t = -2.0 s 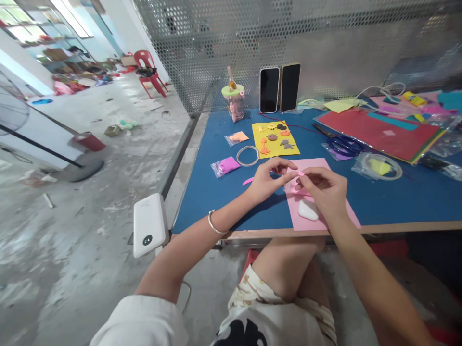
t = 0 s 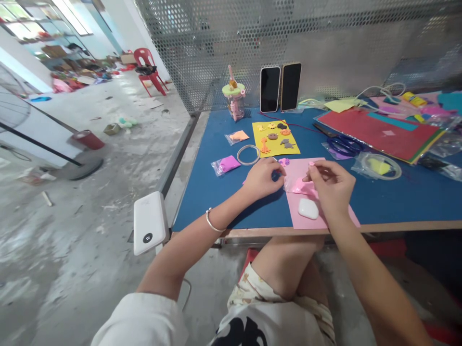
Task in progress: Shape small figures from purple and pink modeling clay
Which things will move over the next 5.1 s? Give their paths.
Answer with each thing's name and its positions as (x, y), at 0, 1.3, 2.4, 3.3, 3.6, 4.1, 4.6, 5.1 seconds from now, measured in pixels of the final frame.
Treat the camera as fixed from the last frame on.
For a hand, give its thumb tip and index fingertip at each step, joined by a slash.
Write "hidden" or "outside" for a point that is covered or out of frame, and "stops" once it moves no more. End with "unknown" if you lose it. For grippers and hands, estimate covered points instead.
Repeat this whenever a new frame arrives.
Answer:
left hand: (283, 178)/(286, 177) (294, 181)/(295, 182) (291, 176)/(292, 176) (299, 171)/(300, 163) (296, 170)/(299, 160) (295, 170)/(298, 160) (295, 172)/(303, 162) (298, 173)/(305, 165)

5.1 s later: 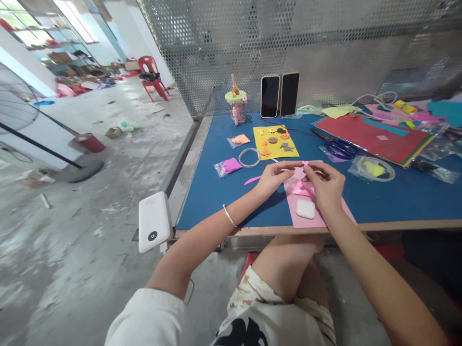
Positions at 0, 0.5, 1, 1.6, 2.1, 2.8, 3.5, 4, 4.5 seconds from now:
left hand: (297, 173)/(304, 166) (296, 175)/(304, 167) (294, 173)/(303, 168) (287, 182)/(292, 183) (290, 188)/(293, 186) (290, 188)/(294, 185) (292, 188)/(294, 189) (289, 180)/(290, 180) (292, 168)/(294, 166)
right hand: (306, 167)/(306, 165) (306, 167)/(306, 165) (305, 169)/(306, 166) (301, 170)/(303, 168) (297, 172)/(299, 169) (297, 172)/(299, 170) (297, 173)/(299, 169) (298, 172)/(299, 170) (302, 170)/(303, 168)

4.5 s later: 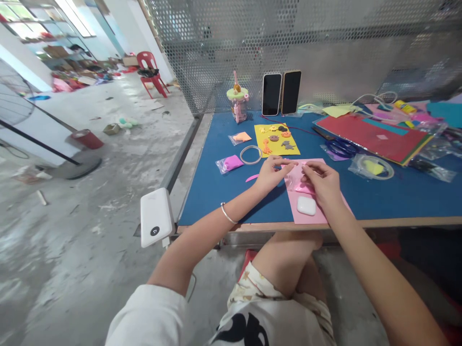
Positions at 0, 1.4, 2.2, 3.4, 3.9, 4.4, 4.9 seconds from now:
small pink clay piece: (304, 164) (291, 157) (295, 159) (303, 140) (311, 136) (305, 139) (315, 135)
white earbud case: (306, 206) (306, 206) (306, 206) (235, 127) stops
left hand: (293, 165)/(296, 163) (288, 156)/(288, 158) (292, 158)/(289, 155) (239, 129)/(234, 130) (297, 151)/(309, 137) (295, 156)/(309, 140) (285, 159)/(291, 161)
right hand: (303, 167)/(305, 166) (288, 162)/(290, 161) (294, 162)/(294, 160) (304, 142)/(303, 142) (311, 140)/(312, 139) (307, 144)/(307, 142) (313, 137)/(312, 139)

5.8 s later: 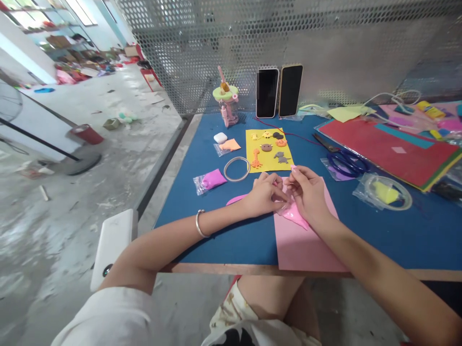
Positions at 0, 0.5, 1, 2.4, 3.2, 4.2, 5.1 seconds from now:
left hand: (287, 205)/(292, 203) (290, 211)/(293, 206) (289, 212)/(291, 209) (280, 174)/(278, 174) (285, 180)/(291, 173) (286, 182)/(292, 176) (272, 193)/(280, 196)
right hand: (292, 170)/(292, 172) (298, 167)/(298, 169) (294, 168)/(293, 169) (288, 174)/(289, 176) (297, 176)/(297, 175) (295, 179)/(296, 178) (298, 172)/(299, 172)

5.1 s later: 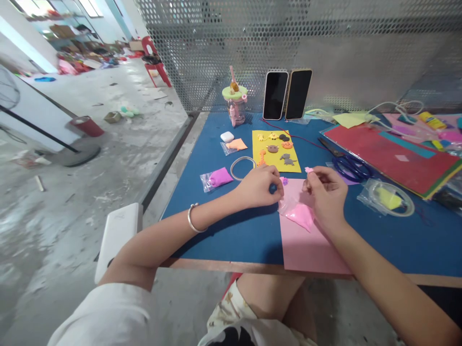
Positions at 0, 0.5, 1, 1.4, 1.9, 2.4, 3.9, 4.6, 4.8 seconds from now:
small pink clay piece: (309, 170) (296, 172) (295, 173) (296, 172) (297, 171) (302, 169) stops
left hand: (280, 194)/(287, 196) (287, 211)/(292, 212) (288, 212)/(291, 212) (292, 215)/(294, 213) (292, 212)/(293, 214) (291, 177)/(292, 177) (287, 186)/(297, 175) (286, 188)/(297, 172) (283, 185)/(296, 176)
right hand: (307, 174)/(308, 174) (296, 175)/(296, 175) (294, 175)/(295, 176) (295, 175)/(295, 175) (296, 175)/(297, 175) (302, 172)/(302, 173) stops

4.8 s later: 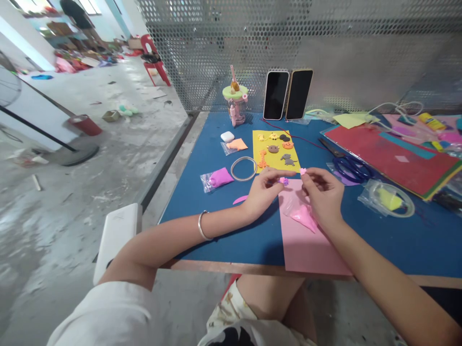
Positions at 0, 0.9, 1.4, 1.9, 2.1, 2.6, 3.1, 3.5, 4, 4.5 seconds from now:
left hand: (284, 185)/(297, 177) (289, 212)/(294, 212) (294, 210)/(293, 212) (291, 211)/(293, 212) (292, 213)/(296, 214) (291, 213)/(293, 214) (291, 194)/(292, 195) (286, 177)/(295, 172) (288, 182)/(298, 174) (286, 184)/(297, 174)

